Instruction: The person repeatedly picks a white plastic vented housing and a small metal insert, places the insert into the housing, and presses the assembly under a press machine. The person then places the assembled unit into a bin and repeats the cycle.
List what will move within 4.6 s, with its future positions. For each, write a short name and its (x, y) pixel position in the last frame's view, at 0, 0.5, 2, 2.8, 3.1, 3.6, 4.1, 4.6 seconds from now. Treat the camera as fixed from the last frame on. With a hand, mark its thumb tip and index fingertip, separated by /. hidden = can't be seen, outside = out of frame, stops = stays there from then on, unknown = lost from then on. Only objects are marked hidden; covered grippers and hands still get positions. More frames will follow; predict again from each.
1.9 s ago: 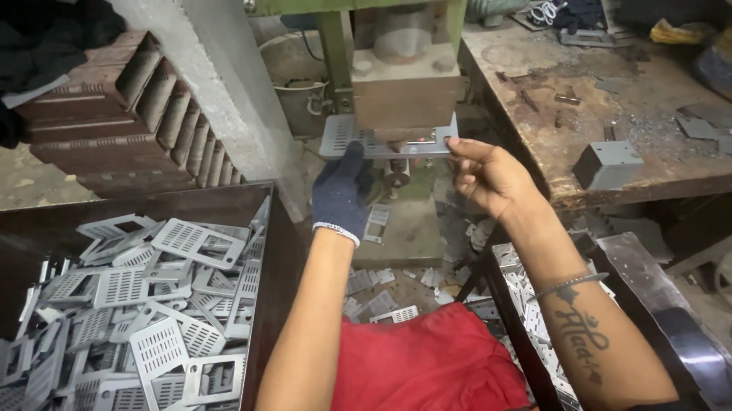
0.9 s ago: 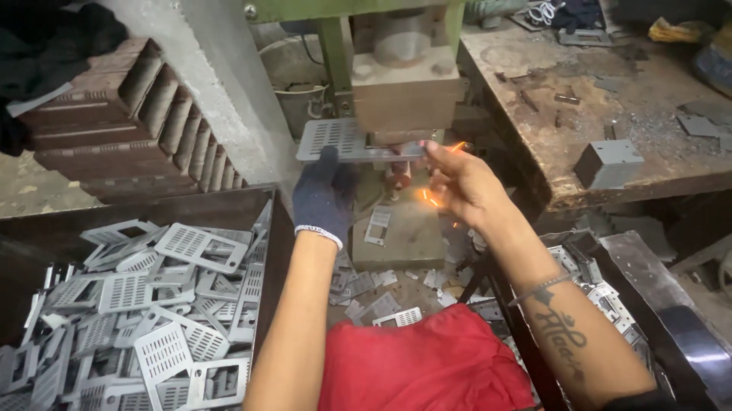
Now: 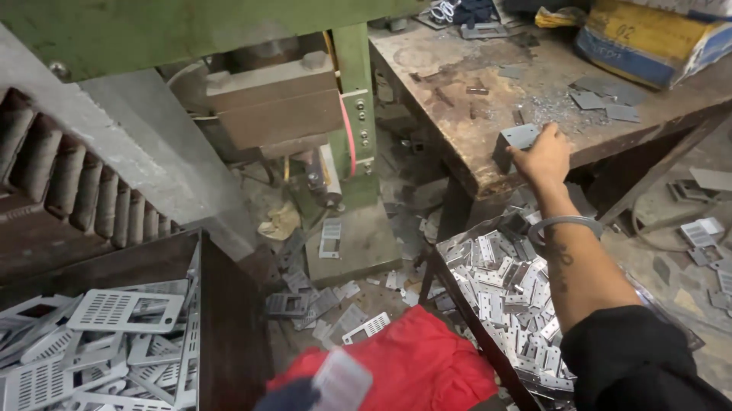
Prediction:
white vented housing: (339, 385) hidden (356, 239) (357, 239) (362, 234) (340, 178) (330, 180) (327, 167)
small gray square metal plate: (522, 136) (494, 127) (350, 266) (351, 267) (355, 260) (331, 197) (325, 183) (319, 175)
right hand: (508, 151)/(548, 130) (486, 147)/(522, 124) (381, 238)/(375, 231) (383, 238)/(378, 231) (389, 234)/(383, 226) (369, 165)/(368, 160) (353, 148)/(356, 146) (357, 139)/(357, 134)

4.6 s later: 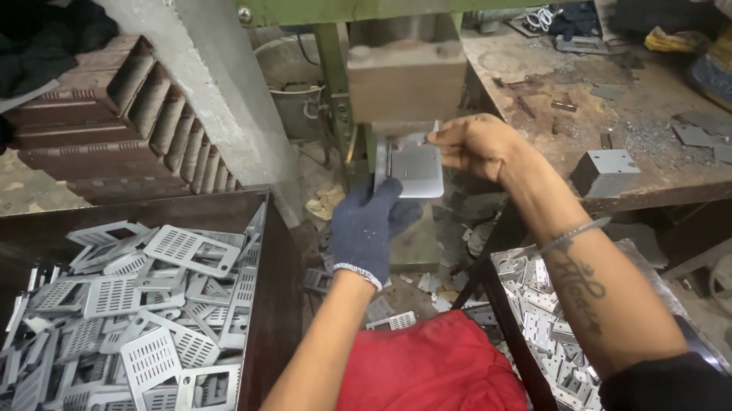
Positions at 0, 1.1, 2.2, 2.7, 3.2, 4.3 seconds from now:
white vented housing: (153, 374) (153, 374) (154, 370) (111, 349) (153, 288) (381, 286)
left hand: (391, 185)/(398, 178) (386, 188)/(385, 176) (197, 361)/(124, 379) (238, 301)/(224, 294) (319, 266)/(320, 257) (365, 304)/(371, 282)
right hand: (440, 137)/(441, 131) (437, 121)/(427, 119) unknown

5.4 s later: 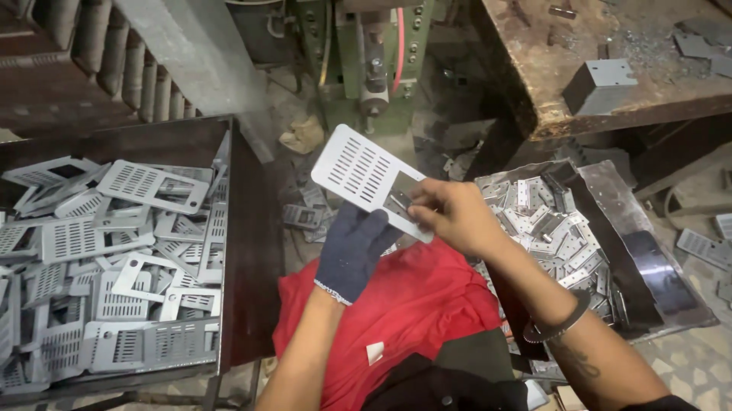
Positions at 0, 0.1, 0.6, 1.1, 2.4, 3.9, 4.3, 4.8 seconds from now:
white vented housing: (375, 183) (376, 183) (373, 177) (356, 158) (353, 151) (359, 46) stops
small metal hinge insert: (400, 205) (400, 205) (400, 200) (383, 178) (384, 170) (386, 60) stops
left hand: (378, 215)/(379, 193) (378, 216)/(377, 194) (377, 208)/(377, 188) (356, 189)/(346, 161) (341, 188)/(347, 178) (334, 78)/(335, 52) (305, 49)/(323, 68) (299, 47)/(314, 52)
right hand: (415, 212)/(414, 200) (413, 216)/(409, 204) (411, 209)/(409, 195) (429, 187)/(443, 169) (430, 184)/(420, 178) (431, 57)/(434, 62) stops

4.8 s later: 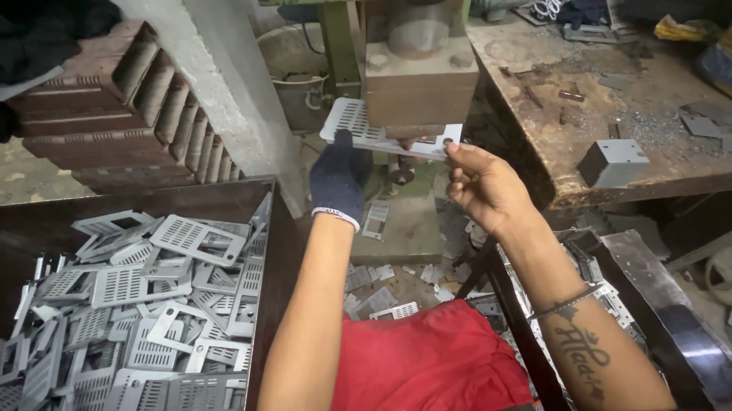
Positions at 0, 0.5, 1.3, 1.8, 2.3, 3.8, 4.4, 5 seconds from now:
white vented housing: (390, 132) (390, 127) (411, 137) (401, 128) (392, 132) hidden (433, 227) (437, 226)
small gray square metal plate: (622, 151) (622, 151) (622, 151) (622, 151) (622, 151) (537, 166) (435, 247) (438, 248)
left hand: (340, 133)/(352, 137) (343, 126)/(352, 131) (358, 125)/(380, 138) (360, 120)/(369, 135) (350, 117)/(354, 130) unknown
right hand: (453, 147)/(452, 147) (449, 145)/(450, 147) (465, 157)/(467, 163) (453, 159)/(455, 164) (450, 159)/(449, 169) (538, 189)/(574, 162) (443, 274)/(462, 223) (466, 238)/(460, 231)

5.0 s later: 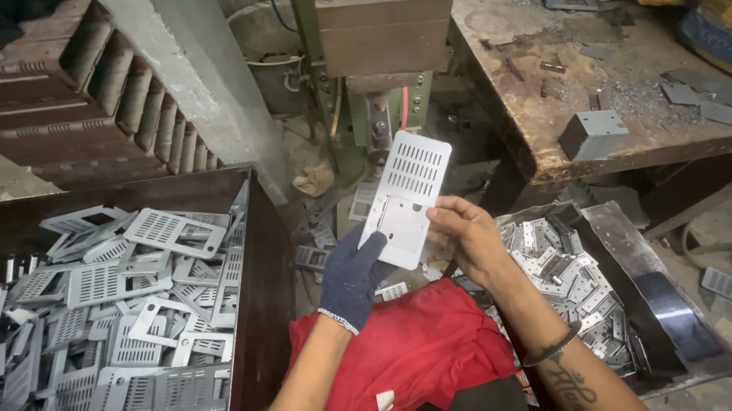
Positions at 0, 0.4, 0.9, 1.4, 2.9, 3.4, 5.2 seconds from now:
white vented housing: (405, 200) (407, 200) (408, 200) (414, 198) (389, 123) (387, 127) hidden
small gray square metal plate: (404, 221) (406, 221) (406, 221) (410, 218) (390, 127) (391, 126) hidden
left hand: (377, 236)/(384, 221) (380, 235)/(387, 222) (380, 236)/(387, 224) (384, 234)/(391, 222) (364, 144)/(372, 139) (367, 142)/(374, 138) (234, 287)/(219, 290)
right hand: (434, 211)/(429, 204) (437, 209)/(432, 204) (437, 209)/(431, 204) (441, 209)/(436, 204) (422, 115)/(417, 114) (422, 106)/(418, 106) unknown

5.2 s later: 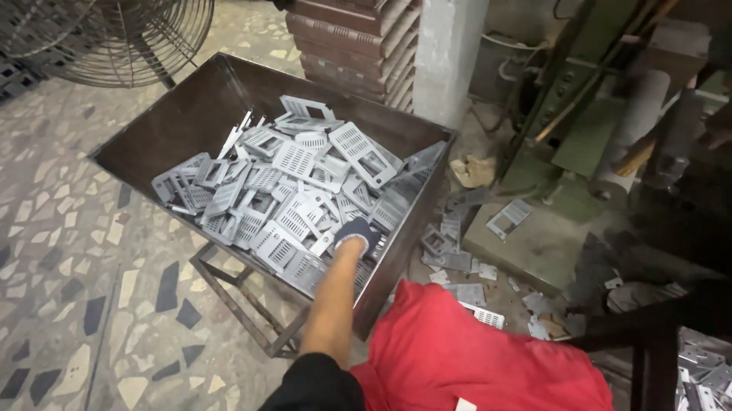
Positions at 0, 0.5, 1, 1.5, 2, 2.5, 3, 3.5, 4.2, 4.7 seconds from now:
white vented housing: hidden (386, 156) (518, 250) (559, 234) (552, 235) (576, 245) (575, 250) (578, 228) (589, 225) (593, 225)
small metal hinge insert: hidden hidden hidden hidden hidden (629, 272) (601, 284) (600, 263) (618, 260) (622, 262)
left hand: (379, 228)/(365, 222) (390, 187)/(399, 180) (506, 262)/(500, 249) (531, 257)/(544, 242) (538, 268)/(554, 249) (562, 277)/(574, 262) (556, 282)/(565, 269) (555, 257)/(564, 249) (562, 254)/(572, 239) (569, 256)/(578, 239)

